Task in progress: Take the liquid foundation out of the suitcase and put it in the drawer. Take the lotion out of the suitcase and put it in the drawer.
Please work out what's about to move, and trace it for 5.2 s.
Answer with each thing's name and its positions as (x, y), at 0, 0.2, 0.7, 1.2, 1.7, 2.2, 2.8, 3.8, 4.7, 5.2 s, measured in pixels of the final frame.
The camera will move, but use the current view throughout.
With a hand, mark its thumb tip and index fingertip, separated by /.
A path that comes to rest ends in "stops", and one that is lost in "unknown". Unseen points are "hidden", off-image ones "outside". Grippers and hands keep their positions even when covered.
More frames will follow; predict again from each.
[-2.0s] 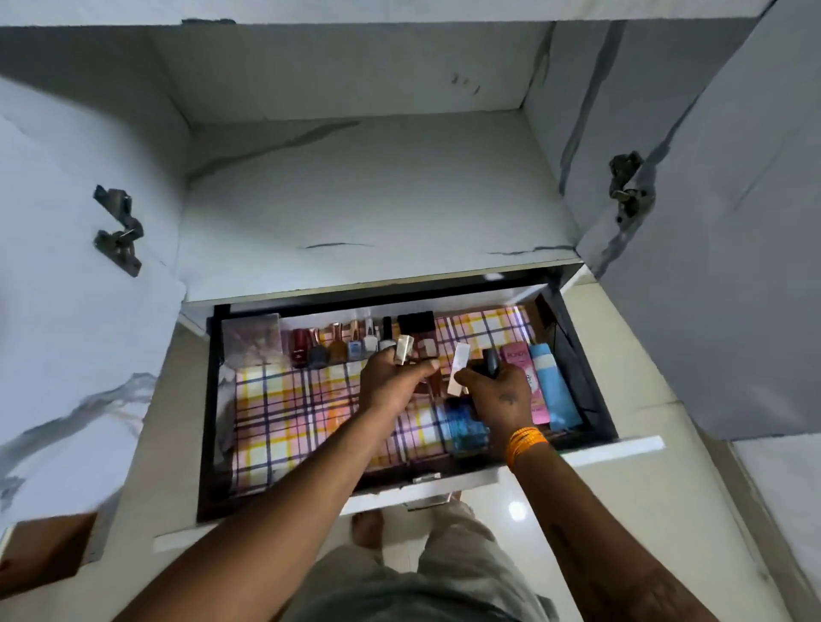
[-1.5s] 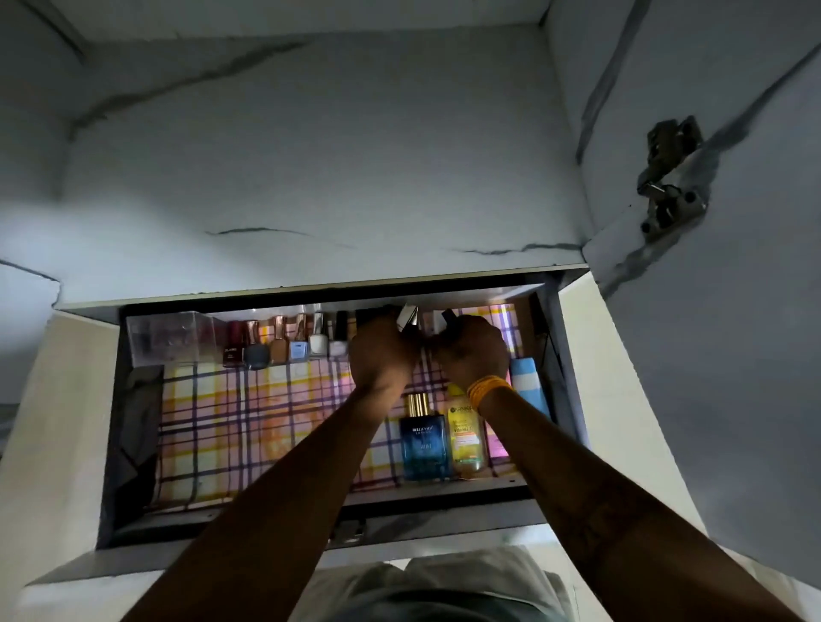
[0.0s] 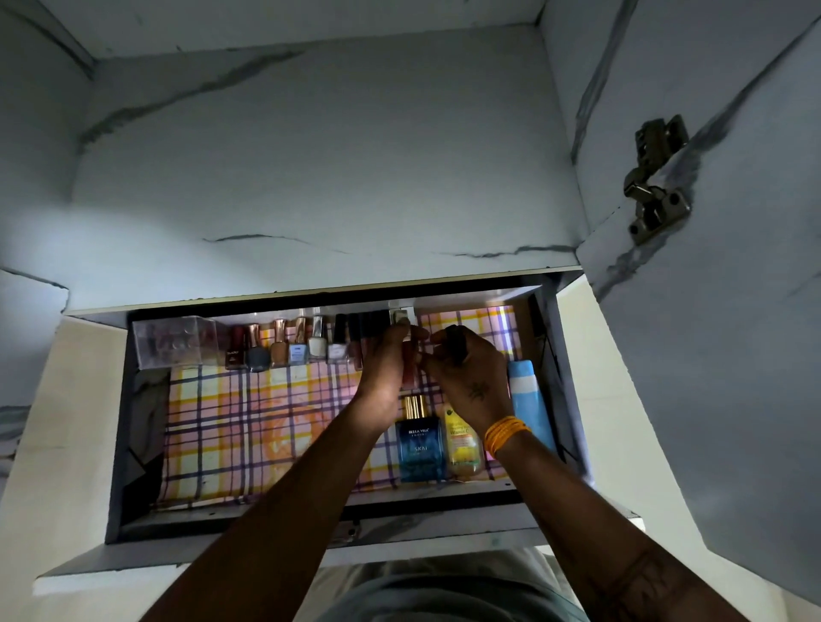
dark lip colour with black cap: (455, 342) (455, 341) (456, 330) (438, 323) (477, 319) (456, 333) (449, 329) hidden hidden hidden
left hand: (405, 325)/(428, 339) (404, 323)/(430, 334) (419, 331)/(422, 331) (406, 353)/(400, 331) (421, 352)/(412, 333) (435, 351)/(432, 322) (440, 335)/(437, 324) outside unknown
right hand: (417, 352)/(434, 355) (419, 347)/(430, 351) (435, 338)/(447, 348) (429, 327)/(438, 333) (469, 312)/(468, 318) (465, 336)/(471, 340) (468, 320)/(466, 321) outside unknown

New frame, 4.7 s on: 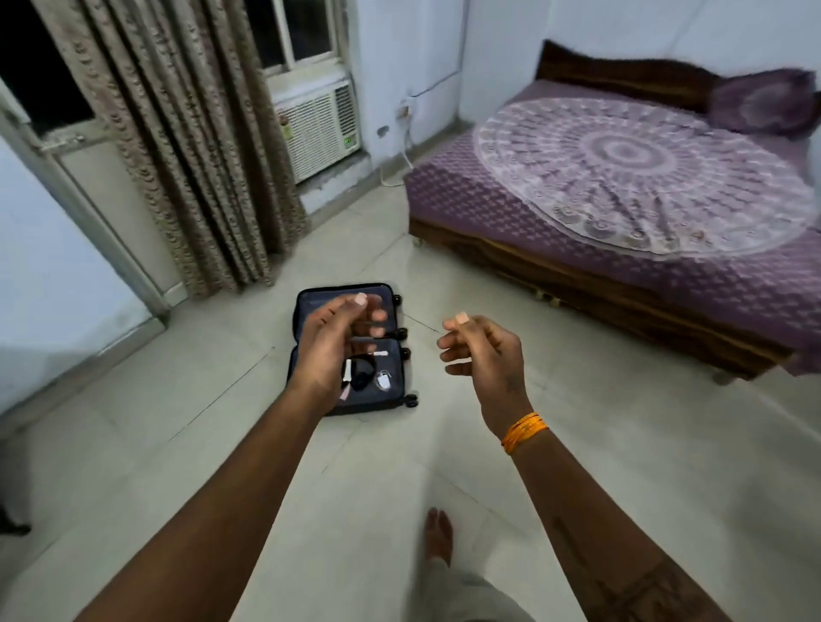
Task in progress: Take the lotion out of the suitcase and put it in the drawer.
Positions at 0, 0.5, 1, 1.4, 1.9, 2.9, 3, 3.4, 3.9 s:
left hand: (361, 300)/(380, 305) (287, 267)/(298, 272) (285, 267)/(292, 272) (301, 318)/(304, 318) (327, 387)/(325, 393) (321, 370)/(319, 368) (323, 363)/(319, 363) stops
right hand: (463, 318)/(447, 333) (360, 243)/(354, 257) (328, 263)/(324, 272) (330, 315)/(327, 320) (341, 386)/(348, 384) (347, 381)/(351, 383) (345, 381)/(348, 385) (341, 375)/(341, 378) (346, 363)/(349, 367)

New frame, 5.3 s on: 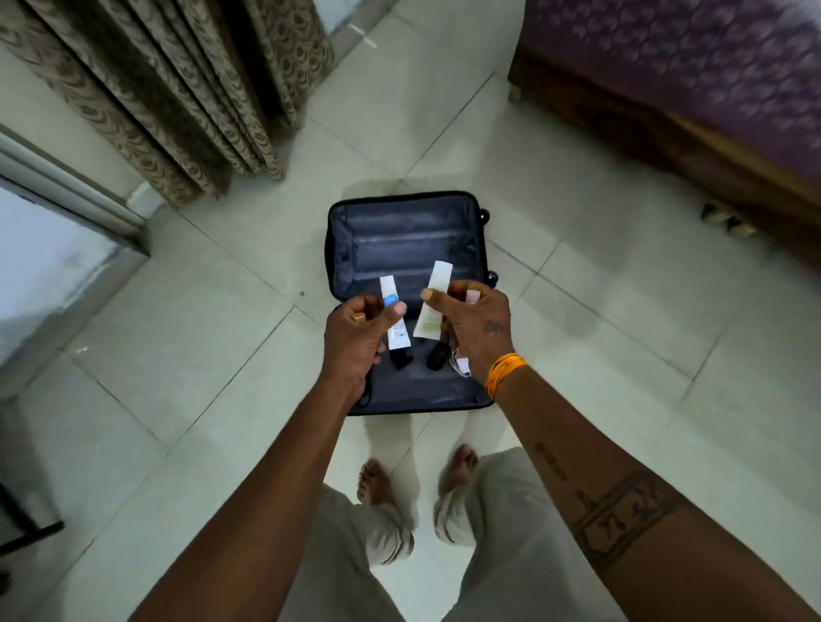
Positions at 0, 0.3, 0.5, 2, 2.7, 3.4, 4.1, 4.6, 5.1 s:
white tube with blue band: (394, 312) (508, 292) (763, 309) hidden hidden hidden hidden hidden hidden
white and pale green tube: (434, 300) (595, 301) outside hidden hidden hidden hidden hidden hidden
small yellow tube: (359, 315) (456, 293) (731, 294) hidden hidden hidden hidden hidden hidden
small pale pink tube: (472, 300) (676, 309) outside hidden hidden hidden hidden hidden hidden
left hand: (405, 302)/(395, 307) (537, 277)/(511, 276) outside/(780, 302) unknown
right hand: (430, 293)/(439, 295) (583, 279)/(586, 292) outside unknown

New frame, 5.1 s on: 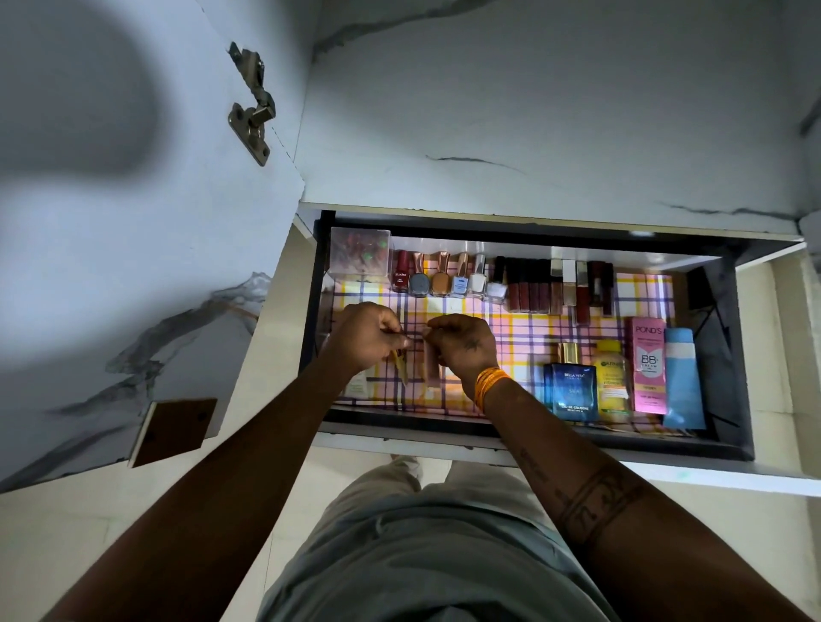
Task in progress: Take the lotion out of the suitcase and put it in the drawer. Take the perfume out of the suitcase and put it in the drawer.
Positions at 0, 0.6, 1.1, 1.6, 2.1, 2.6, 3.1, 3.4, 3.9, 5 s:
small yellow tube: (399, 364) (398, 378) (377, 385) (366, 383) (366, 383) (366, 383) (366, 383) hidden hidden hidden
small pale pink tube: (431, 362) (414, 374) (395, 375) (382, 376) (385, 375) (385, 375) (385, 375) hidden hidden hidden
left hand: (404, 342)/(400, 338) (398, 348)/(391, 334) (386, 350)/(380, 346) (377, 350)/(374, 348) (382, 300)/(381, 298) (277, 376)/(295, 364) outside unknown
right hand: (423, 330)/(425, 329) (418, 340)/(415, 339) (401, 343)/(398, 343) (391, 346)/(390, 344) (405, 299)/(403, 313) (328, 335)/(328, 355) outside outside unknown

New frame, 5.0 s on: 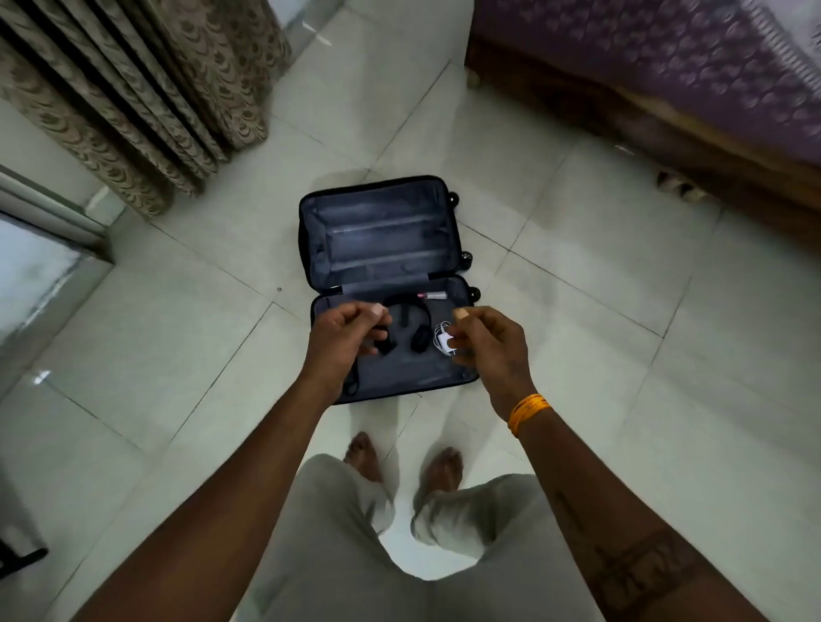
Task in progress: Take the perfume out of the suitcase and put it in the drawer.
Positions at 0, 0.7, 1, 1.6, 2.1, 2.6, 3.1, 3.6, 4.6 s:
clear bottle with pink cap: (432, 295) (432, 295) (432, 295) (432, 295) (432, 298) (432, 302) (435, 301) (438, 291) outside
slim black lipstick: hidden (397, 342) (395, 337) (391, 328) (388, 320) (391, 320) (403, 309) (394, 291) outside
black rectangular lipstick: hidden (404, 316) (400, 319) (409, 304) (426, 295) (438, 309) (440, 310) (451, 301) outside
left hand: (377, 310)/(384, 319) (388, 348)/(392, 345) (390, 346)/(394, 347) (400, 347)/(400, 347) (393, 308)/(398, 310) (394, 309)/(402, 311) (406, 307)/(409, 299) (398, 288)/(400, 278) outside
right hand: (461, 315)/(455, 324) (405, 316)/(406, 318) (399, 313)/(407, 311) (411, 305)/(412, 302) (417, 299)/(421, 300) (437, 313)/(442, 308) (429, 309)/(430, 316) (433, 292)/(434, 299) outside

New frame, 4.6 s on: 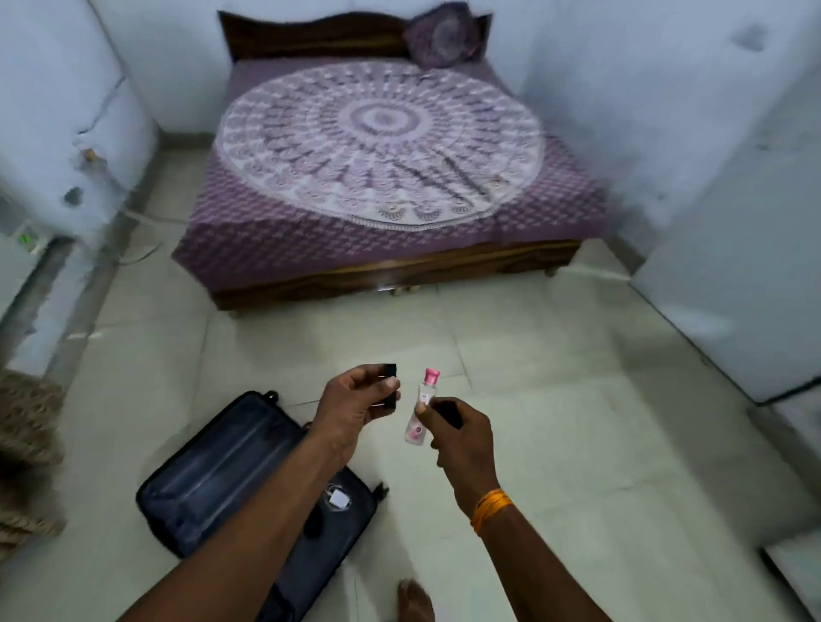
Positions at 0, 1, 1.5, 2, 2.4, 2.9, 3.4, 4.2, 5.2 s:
clear bottle with pink cap: (422, 407) outside outside outside outside outside stops
slim black lipstick: (387, 386) outside outside outside outside outside outside outside outside
black rectangular lipstick: (446, 413) outside outside outside outside outside outside outside outside
left hand: (393, 385)/(392, 372) outside outside outside outside outside outside outside outside
right hand: (419, 405)/(420, 415) outside outside outside outside outside outside outside outside

